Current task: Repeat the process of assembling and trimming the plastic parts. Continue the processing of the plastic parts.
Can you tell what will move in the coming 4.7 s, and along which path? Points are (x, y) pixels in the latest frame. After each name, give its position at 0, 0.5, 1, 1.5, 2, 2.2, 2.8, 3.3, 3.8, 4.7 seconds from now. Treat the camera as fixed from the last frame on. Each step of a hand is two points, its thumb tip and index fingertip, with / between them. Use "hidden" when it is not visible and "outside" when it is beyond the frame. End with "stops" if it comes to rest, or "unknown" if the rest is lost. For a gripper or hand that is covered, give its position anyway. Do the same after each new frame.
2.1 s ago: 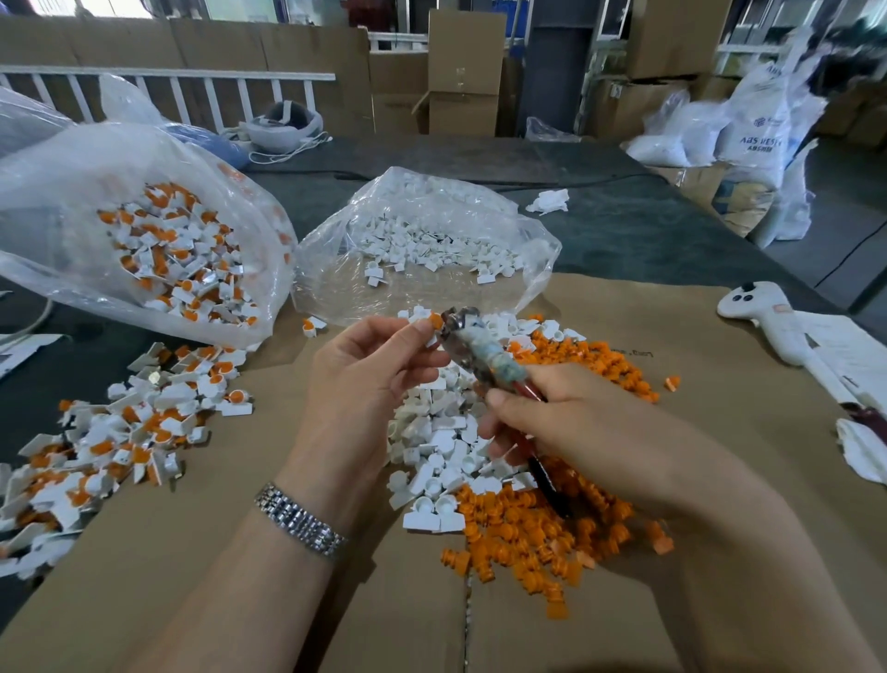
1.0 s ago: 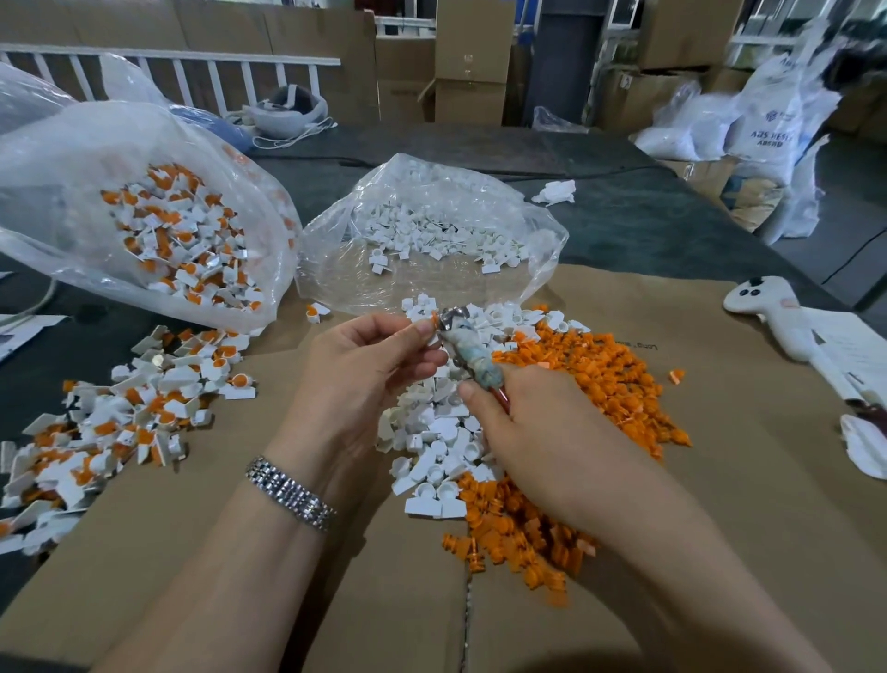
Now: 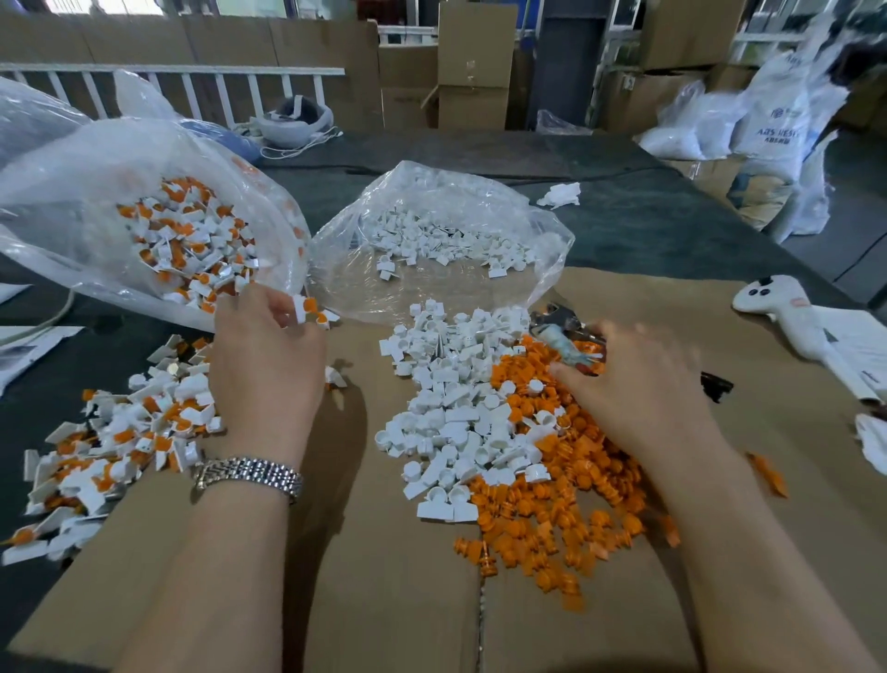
pliers with taped neck and red-black handles: (582, 355) (586, 359) (692, 405) (692, 405) (692, 405) (692, 405) (692, 405) (692, 405) (692, 405) (587, 318)
small white plastic piece: hidden hidden hidden (429, 348) (478, 358) (480, 360) (488, 363) (479, 357) (477, 362) (452, 330)
small orange plastic piece: hidden hidden hidden hidden (491, 347) (492, 353) (496, 356) (493, 349) (487, 361) (458, 325)
left hand: (304, 320)/(287, 310) (295, 337)/(279, 314) (399, 366)/(402, 365) (434, 354)/(437, 339) (471, 367)/(486, 338) (477, 364)/(489, 339) (485, 365)/(495, 337) (478, 353)/(482, 348) (480, 369)/(474, 367) (457, 327)/(458, 326)
right hand: (548, 361)/(590, 338) (540, 363)/(583, 340) (535, 359)/(533, 351) (526, 369)/(521, 360) (507, 343)/(498, 332) (507, 352)/(494, 342) (502, 355)/(492, 347) (495, 361)/(491, 336) (486, 375)/(485, 347) (559, 343)/(554, 348)

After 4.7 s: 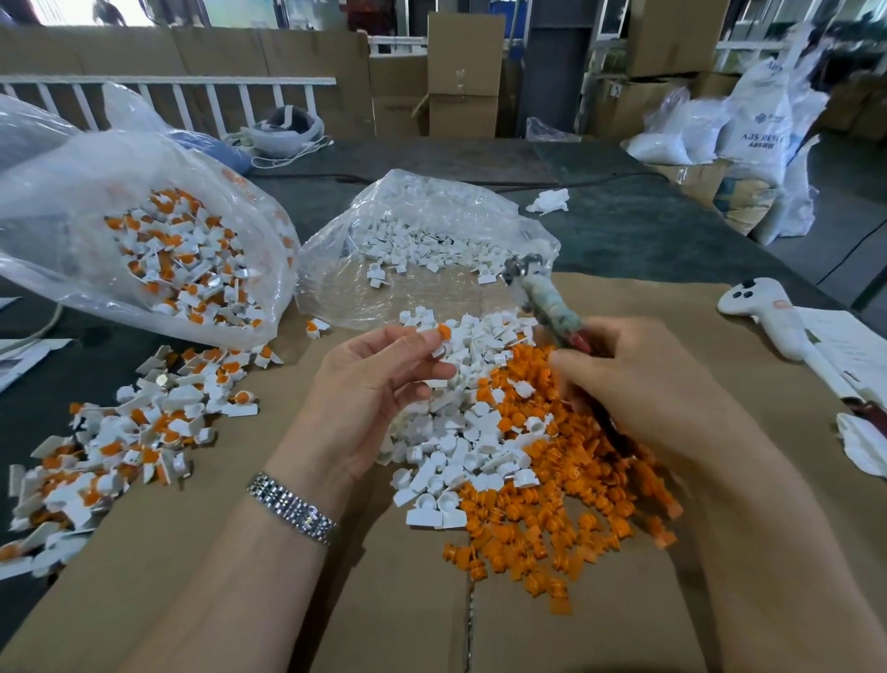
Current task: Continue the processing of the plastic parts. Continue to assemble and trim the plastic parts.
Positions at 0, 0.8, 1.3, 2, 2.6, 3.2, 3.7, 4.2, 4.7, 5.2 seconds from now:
pliers with taped neck and red-black handles: (567, 325) (508, 382) (537, 353) (574, 370) hidden hidden (702, 435) stops
small white plastic piece: (438, 337) (435, 341) (384, 331) hidden hidden hidden hidden hidden hidden hidden
small orange plastic piece: (443, 333) (439, 338) (389, 329) hidden hidden hidden hidden hidden hidden hidden
small white plastic piece: hidden hidden hidden hidden (396, 391) (445, 367) (450, 369) (459, 366) (454, 359) (442, 365)
small orange plastic piece: hidden hidden hidden hidden hidden (513, 347) (481, 351) (470, 359) (465, 353) (454, 371)
left hand: (443, 335)/(444, 333) (439, 346)/(434, 348) (374, 324)/(380, 326) (383, 443)/(382, 429) (397, 399)/(398, 392) (444, 388)/(445, 358) (443, 364)/(469, 355) (460, 378)/(472, 354) (455, 368)/(454, 346) (454, 380)/(445, 371)
right hand: (544, 348)/(540, 354) (476, 389)/(506, 434) (508, 359)/(525, 385) (537, 376)/(580, 369) (500, 431)/(506, 406) (511, 360)/(519, 349) (494, 346)/(487, 338) (473, 358)/(471, 354) (471, 363)/(464, 342) (453, 385)/(450, 355)

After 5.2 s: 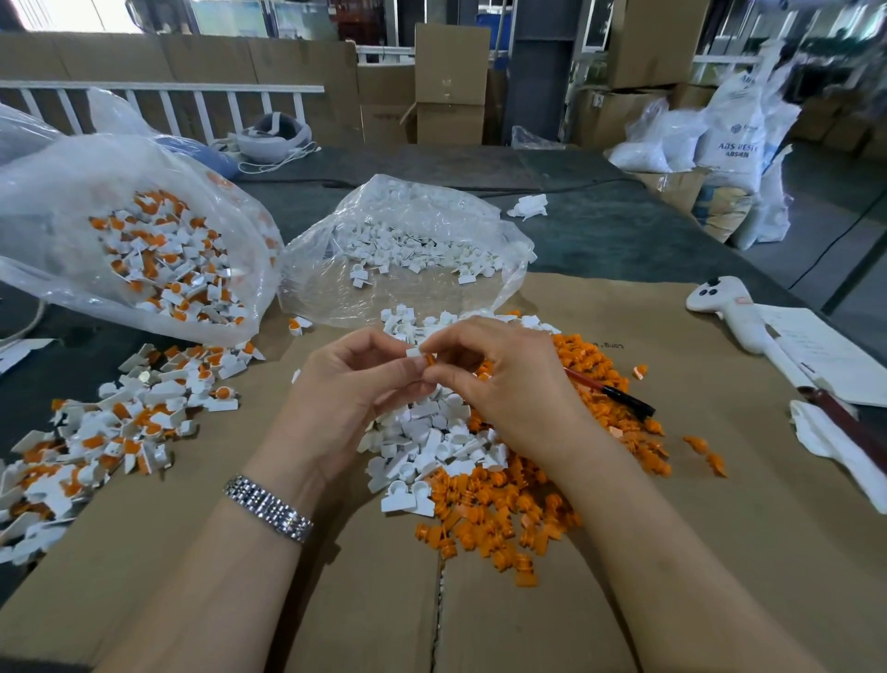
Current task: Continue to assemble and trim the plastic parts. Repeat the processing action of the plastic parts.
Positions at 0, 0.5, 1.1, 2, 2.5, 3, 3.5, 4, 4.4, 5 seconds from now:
pliers with taped neck and red-black handles: (585, 380) (536, 365) (471, 368) (450, 376) (460, 365) (547, 347) (536, 362) (623, 403) stops
small white plastic piece: (414, 354) (414, 355) (402, 333) (399, 335) (396, 326) hidden hidden hidden hidden hidden
small orange plastic piece: (427, 359) (421, 351) (407, 330) (404, 332) (411, 322) hidden hidden hidden hidden hidden
left hand: (426, 368)/(418, 361) (416, 356)/(410, 347) (405, 331)/(395, 327) (402, 337)/(395, 335) (388, 327)/(397, 332) (285, 337)/(279, 326) (385, 397)/(384, 400) (390, 363)/(392, 357) (415, 373)/(419, 350) (423, 370)/(430, 354)
right hand: (426, 373)/(423, 345) (523, 378)/(556, 371) (461, 389)/(460, 415) (426, 377)/(458, 418) (472, 343)/(472, 388) (524, 351)/(561, 333) (509, 364)/(547, 349) (493, 380)/(504, 374) (488, 381)/(502, 372) (492, 362)/(485, 348)

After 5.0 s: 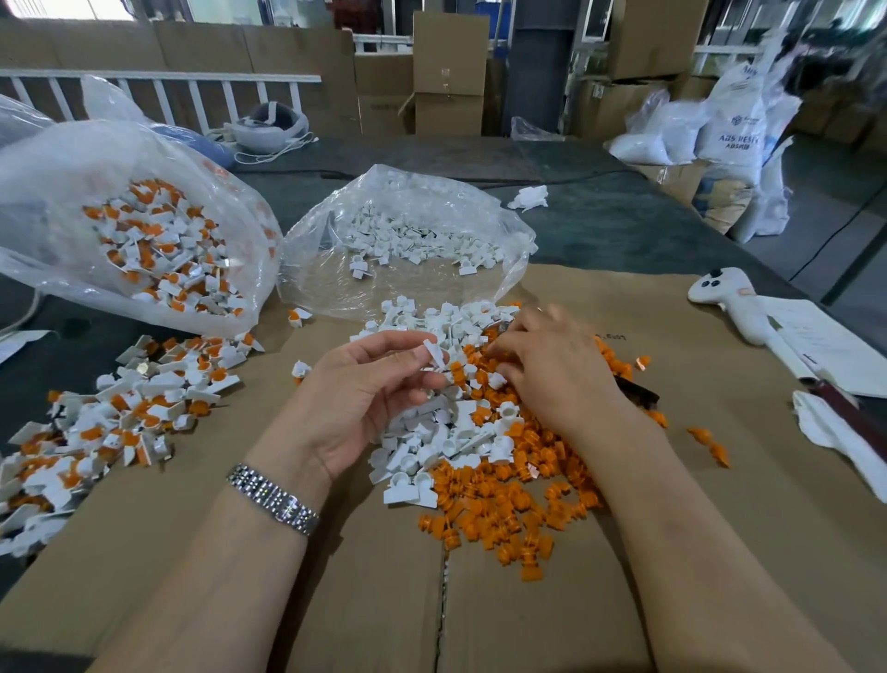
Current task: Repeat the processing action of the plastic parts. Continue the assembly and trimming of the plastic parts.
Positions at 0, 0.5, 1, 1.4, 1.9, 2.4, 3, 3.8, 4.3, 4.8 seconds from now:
pliers with taped neck and red-black handles: (632, 390) (632, 390) (632, 390) (632, 390) (632, 390) (544, 355) (494, 349) (463, 364) (539, 315) (555, 342)
small white plastic piece: (434, 354) (434, 350) (437, 353) (431, 348) (433, 341) (432, 348) (407, 321) (400, 325) hidden hidden
small orange plastic piece: hidden (459, 324) (447, 347) (445, 341) (445, 345) (439, 345) (413, 318) (406, 322) hidden hidden
left hand: (426, 361)/(433, 344) (427, 357)/(444, 335) (431, 355)/(445, 339) (428, 349)/(435, 338) (434, 350)/(434, 346) (434, 353)/(433, 348) (414, 321)/(406, 323) (405, 328)/(403, 331) (286, 324)/(275, 304) (388, 408)/(386, 404)
right hand: (494, 353)/(487, 339) (469, 327)/(466, 325) (452, 345)/(445, 343) (448, 351)/(439, 328) (447, 352)/(443, 327) (527, 368)/(561, 358) (479, 368)/(477, 392) (435, 370)/(456, 403) (505, 313)/(532, 349) (524, 347)/(561, 340)

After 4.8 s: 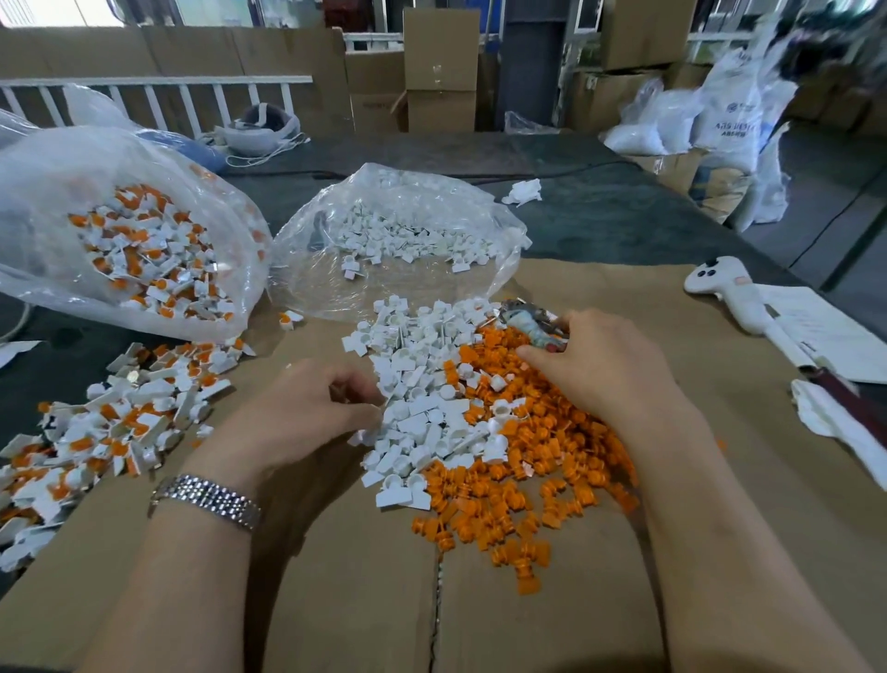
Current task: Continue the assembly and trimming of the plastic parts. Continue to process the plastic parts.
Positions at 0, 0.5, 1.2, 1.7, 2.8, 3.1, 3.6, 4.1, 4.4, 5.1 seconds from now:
pliers with taped neck and red-black handles: (546, 337) (630, 392) (630, 392) (630, 392) (630, 392) (630, 392) (535, 339) (562, 302) (478, 355) (459, 366)
small white plastic piece: hidden (381, 358) (407, 361) (428, 364) (425, 345) (424, 351) (409, 343) (401, 332) (395, 319) (397, 324)
small orange plastic piece: hidden hidden hidden (437, 354) (437, 345) (433, 351) (415, 338) (406, 329) (400, 316) (402, 321)
left hand: (380, 409)/(378, 405) (382, 362)/(389, 343) (394, 382)/(419, 351) (418, 363)/(438, 352) (420, 355)/(427, 344) (424, 361)/(423, 361) (412, 342)/(407, 340) (409, 329)/(403, 333) (400, 319)/(395, 323) (404, 327)/(399, 333)
right hand: (516, 343)/(554, 336) (507, 364)/(518, 344) (482, 324)/(472, 323) (448, 349)/(438, 346) (434, 358)/(440, 339) (430, 359)/(432, 338) (507, 343)/(546, 327) (542, 322)/(541, 333) (466, 377)/(468, 407) (433, 373)/(454, 413)

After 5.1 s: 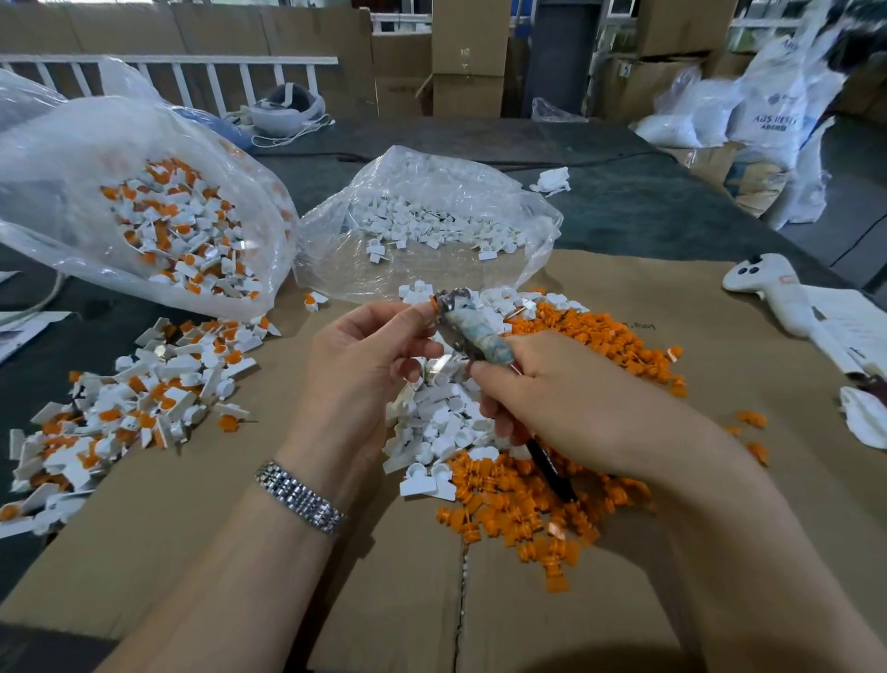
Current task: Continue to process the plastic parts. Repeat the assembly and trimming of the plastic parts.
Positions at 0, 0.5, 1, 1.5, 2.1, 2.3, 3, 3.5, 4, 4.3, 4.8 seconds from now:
pliers with taped neck and red-black handles: (498, 354) (492, 348) (568, 347) (604, 409) stops
small white plastic piece: (430, 308) (417, 304) (445, 332) (456, 345) hidden hidden hidden hidden hidden hidden hidden
small orange plastic piece: (435, 305) (424, 295) (457, 323) (464, 352) hidden hidden hidden hidden hidden hidden hidden
small white plastic piece: hidden hidden hidden hidden hidden hidden hidden (428, 359) (455, 348) (471, 346) (468, 343)
small orange plastic piece: hidden hidden hidden hidden hidden hidden hidden hidden hidden (501, 317) (479, 338)
left hand: (437, 312)/(432, 317) (415, 297)/(415, 308) (436, 319)/(446, 327) (450, 340)/(453, 358) (359, 323)/(365, 328) (285, 324)/(289, 314) (403, 410)/(399, 397) (433, 364)/(431, 348) (454, 368)/(456, 346) (463, 360)/(470, 341) (469, 359)/(468, 335)
right hand: (466, 361)/(485, 403) (453, 353)/(478, 400) (529, 356)/(579, 351) (474, 356)/(465, 342) (543, 325)/(527, 322) (550, 374)/(531, 376) (516, 391)/(527, 378) (533, 353)/(534, 343) (519, 370)/(521, 369) (504, 323)/(488, 308) (491, 332)/(478, 322)

